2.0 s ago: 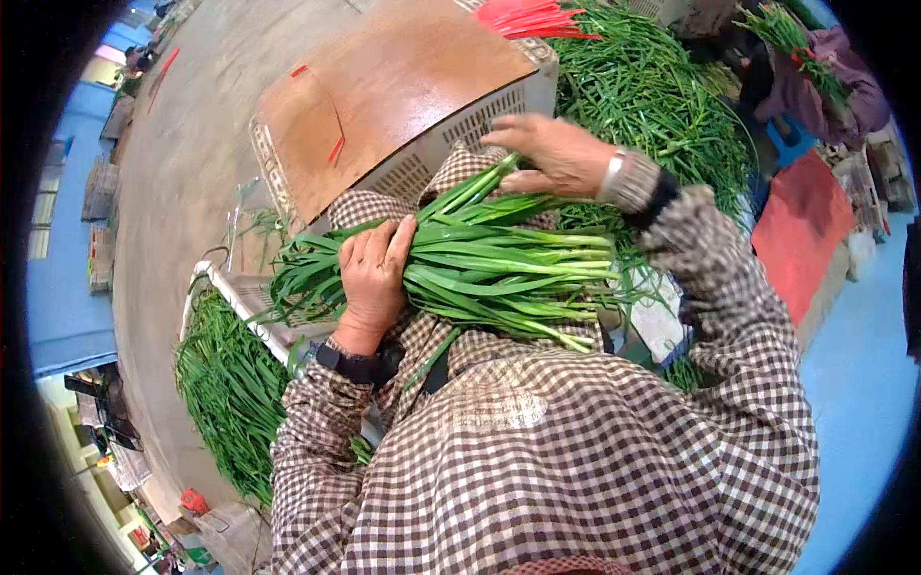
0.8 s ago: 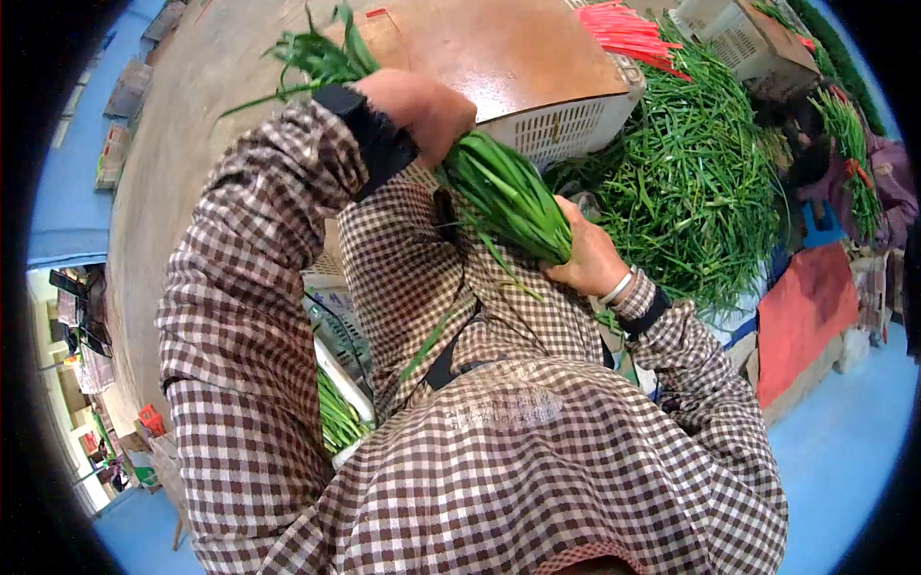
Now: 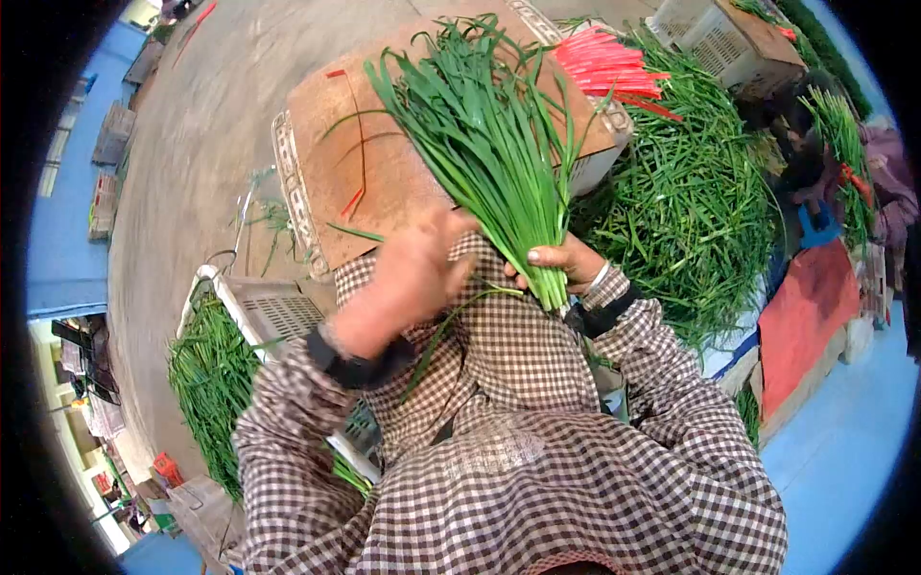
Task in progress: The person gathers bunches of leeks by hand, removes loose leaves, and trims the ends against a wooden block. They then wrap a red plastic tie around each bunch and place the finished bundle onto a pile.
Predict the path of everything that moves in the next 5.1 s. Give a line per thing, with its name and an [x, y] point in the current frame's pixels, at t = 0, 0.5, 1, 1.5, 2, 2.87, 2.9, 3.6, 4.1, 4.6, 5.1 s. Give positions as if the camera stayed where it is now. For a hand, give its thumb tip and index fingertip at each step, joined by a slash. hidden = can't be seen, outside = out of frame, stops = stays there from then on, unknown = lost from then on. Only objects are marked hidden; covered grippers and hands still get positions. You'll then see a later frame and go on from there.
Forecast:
bunch of green leeks: [497, 158] [492, 158] [490, 148] [486, 152] [491, 145] [486, 179] [486, 180] [499, 175] [481, 164] [478, 162] [482, 156]
single loose leek: [443, 325] [446, 264] hidden hidden hidden hidden hidden hidden hidden hidden hidden
left hand: [465, 252]/[470, 220] [481, 284]/[494, 270] [507, 225]/[512, 211] [517, 253]/[530, 218] [515, 251]/[525, 197] [506, 230]/[532, 217] [509, 232]/[532, 219] [461, 177]/[497, 165] [531, 199]/[530, 191] [532, 216]/[526, 202] [538, 223]/[526, 205]
right hand: [532, 251]/[510, 236] [528, 234]/[505, 231] [532, 227]/[499, 228] [533, 238]/[508, 228] [524, 238]/[499, 214] [535, 280]/[505, 284] [534, 281]/[506, 285] [530, 227]/[512, 217] [509, 275]/[511, 214] [521, 190]/[545, 167] [468, 124]/[468, 115]

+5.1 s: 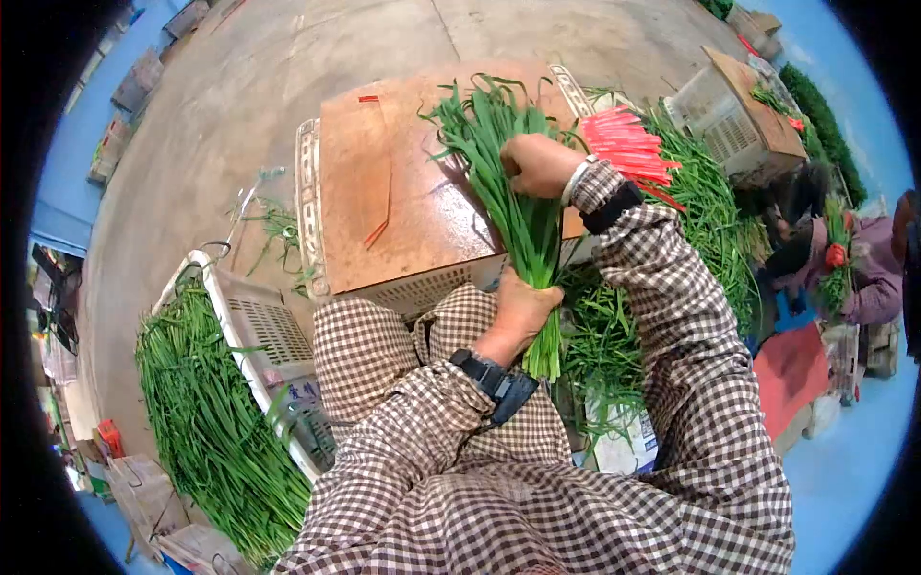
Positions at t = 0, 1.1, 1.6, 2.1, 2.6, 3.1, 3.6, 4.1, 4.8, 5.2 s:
bunch of green leeks: [521, 213] [560, 219] [534, 75] [518, 55] [599, 96] [570, 133] [531, 169] [533, 166] [540, 170] [541, 167]
left hand: [559, 288]/[549, 269] [586, 296]/[587, 275] [544, 183]/[541, 133] [519, 142]/[507, 73] [569, 130]/[526, 41] [544, 264]/[561, 218] [529, 249]/[525, 252] [552, 254]/[549, 251] [557, 242]/[562, 241] [553, 244]/[550, 247]
right hand: [516, 179]/[517, 169] [616, 239]/[570, 234] [520, 85]/[510, 54] [482, 114]/[489, 71] [594, 72]/[576, 70] [557, 99]/[542, 101] [566, 126]/[567, 133] [542, 230]/[554, 223] [569, 259]/[574, 256] [611, 246]/[605, 231]

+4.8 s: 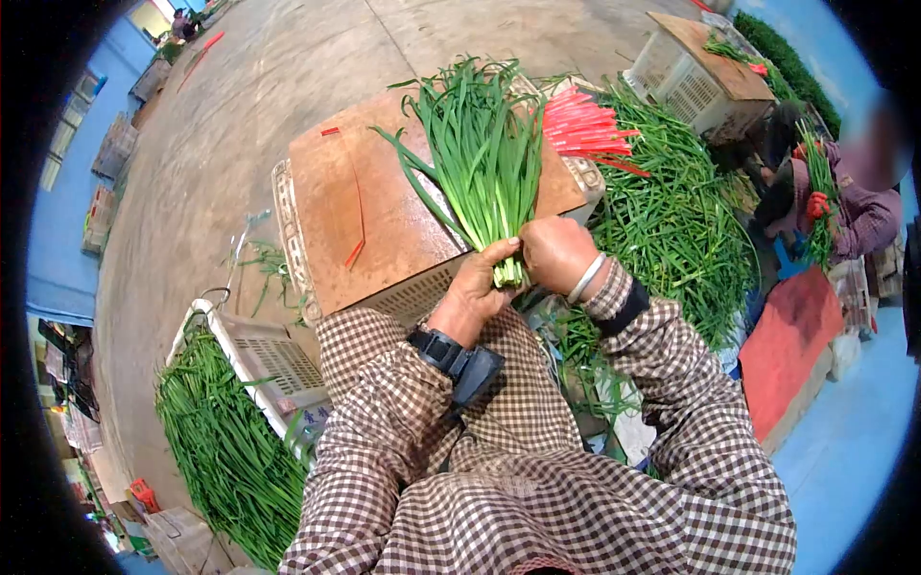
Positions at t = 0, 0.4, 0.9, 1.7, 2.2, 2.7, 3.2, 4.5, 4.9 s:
bunch of green leeks: [485, 170] [484, 166] [546, 350] [498, 366] [426, 209] [403, 160] [394, 160] [400, 185] [400, 185]
left hand: [513, 235]/[521, 233] [509, 239]/[508, 241] [544, 394]/[541, 393] [443, 430]/[440, 432] [316, 244]/[370, 254] [243, 204]/[251, 201] [354, 168]/[350, 151] [262, 536]/[267, 531] outside/[184, 562]
right hand: [528, 250]/[535, 245] [561, 230]/[554, 216] [621, 385]/[602, 325] [486, 400]/[438, 360] [400, 218]/[384, 203] [370, 180]/[357, 163] [377, 190]/[359, 152] [317, 289]/[311, 274] [297, 481]/[288, 471]

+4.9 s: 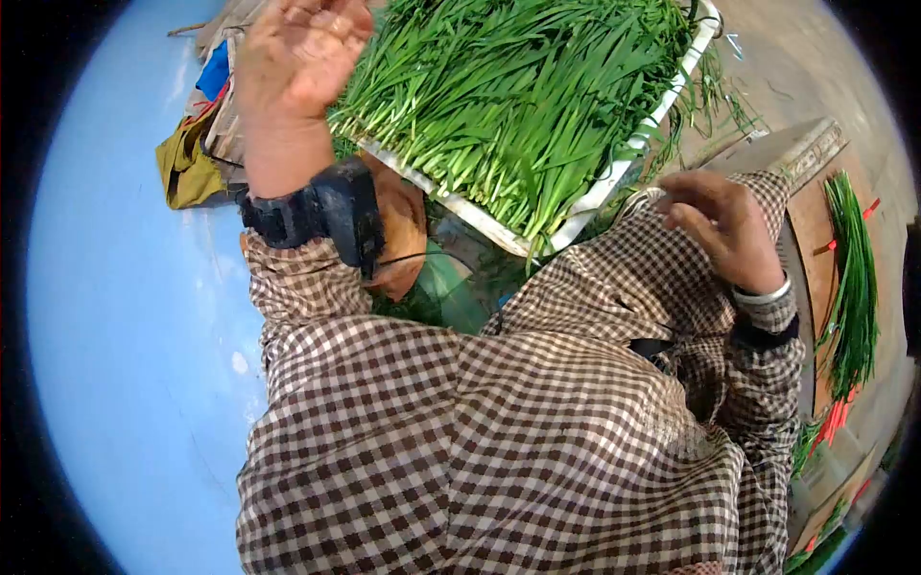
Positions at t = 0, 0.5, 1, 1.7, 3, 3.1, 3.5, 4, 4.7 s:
bunch of green leeks: hidden hidden hidden hidden hidden [482, 104] [476, 81] [489, 62] [450, 96]
left hand: outside [443, 128]/[447, 128] [534, 195]/[490, 166] [504, 193]/[469, 181] [471, 165]/[430, 140] [472, 164]/[436, 145] [434, 143]/[421, 134] [464, 121]/[482, 95] [387, 36]/[442, 83]
right hand: [675, 207]/[670, 183] [685, 200]/[675, 187] [715, 223]/[704, 209] [715, 226]/[706, 212] [710, 220]/[702, 207] [710, 222]/[701, 208] [709, 212]/[701, 197] [428, 111]/[380, 9] [455, 114]/[436, 35]

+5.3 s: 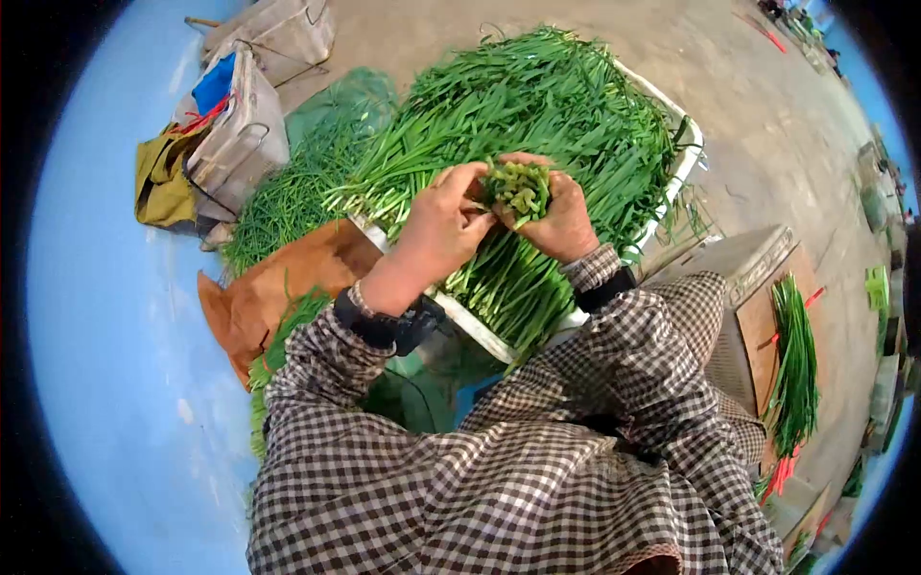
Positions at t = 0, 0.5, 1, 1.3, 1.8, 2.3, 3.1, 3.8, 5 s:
bunch of green leeks: [515, 198] [522, 200] [532, 205] [543, 191] [552, 208] [562, 197] [780, 292] [754, 414] [740, 422]
left hand: [489, 211]/[487, 163] [506, 206]/[507, 174] [494, 184]/[504, 179] [487, 179]/[499, 176] [546, 205]/[535, 178] [513, 217]/[467, 152] [492, 253]/[478, 191] [715, 281]/[724, 224] [722, 456]/[726, 441]
right hand: [498, 208]/[504, 161] [504, 223]/[521, 140] [512, 216]/[513, 172] [524, 204]/[527, 160] [527, 213]/[533, 161] [537, 190]/[536, 180] [872, 348]/[871, 332] [811, 471]/[814, 460] [797, 399]/[796, 396]

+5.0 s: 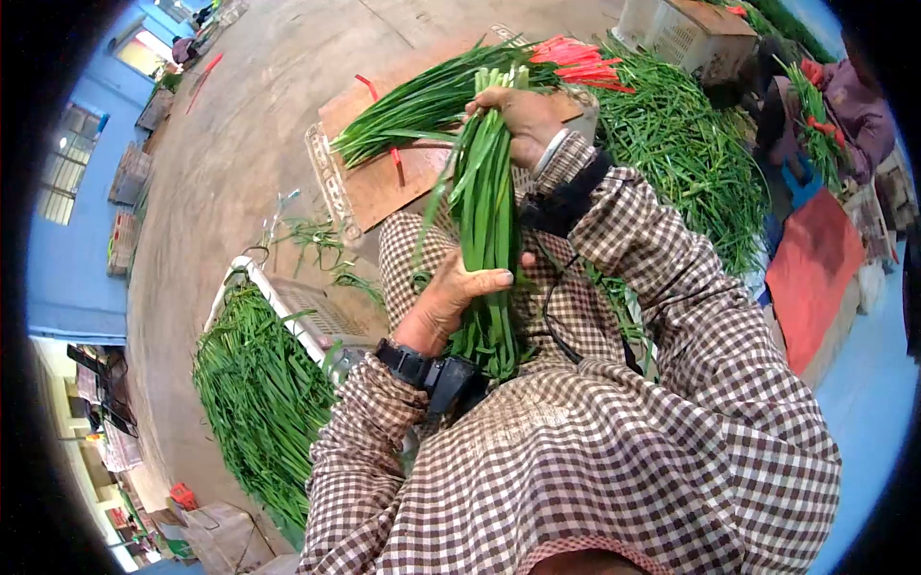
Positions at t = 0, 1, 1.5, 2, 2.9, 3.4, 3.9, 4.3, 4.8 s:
bunch of green leeks: [485, 216] [488, 202] [494, 228] [507, 247] [555, 227] [527, 250] [519, 248] [514, 249] [523, 247]
left hand: [515, 271]/[514, 234] [382, 220]/[465, 197] [412, 253]/[527, 224] [460, 289]/[531, 250] [530, 281]/[546, 267] [500, 290]/[506, 306] [493, 282]/[502, 301] [484, 283]/[501, 302] [485, 282]/[517, 295]
right hand: [473, 91]/[469, 94] [467, 54]/[454, 68] [474, 91]/[466, 104] [494, 112]/[487, 120] [653, 167]/[638, 156] [630, 198]/[613, 189] [626, 214]/[621, 213] [701, 167]/[704, 172] [572, 184]/[569, 146]

